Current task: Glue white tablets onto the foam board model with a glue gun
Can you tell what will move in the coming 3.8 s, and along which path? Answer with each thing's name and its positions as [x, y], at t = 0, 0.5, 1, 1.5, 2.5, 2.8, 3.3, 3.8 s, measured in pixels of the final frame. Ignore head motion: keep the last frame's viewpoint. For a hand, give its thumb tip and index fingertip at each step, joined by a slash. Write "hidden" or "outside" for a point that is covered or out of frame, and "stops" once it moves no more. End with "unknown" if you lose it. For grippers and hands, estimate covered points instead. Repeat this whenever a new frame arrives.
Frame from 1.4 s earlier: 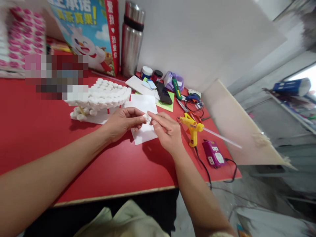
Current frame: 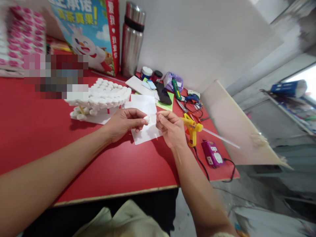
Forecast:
right hand: [159, 115]/[158, 115] [157, 112]/[159, 118] [151, 118]/[156, 123] [151, 119]/[156, 124] [157, 116]/[158, 115] [160, 117]/[161, 116] [168, 119]/[167, 121] [164, 114]/[166, 120]

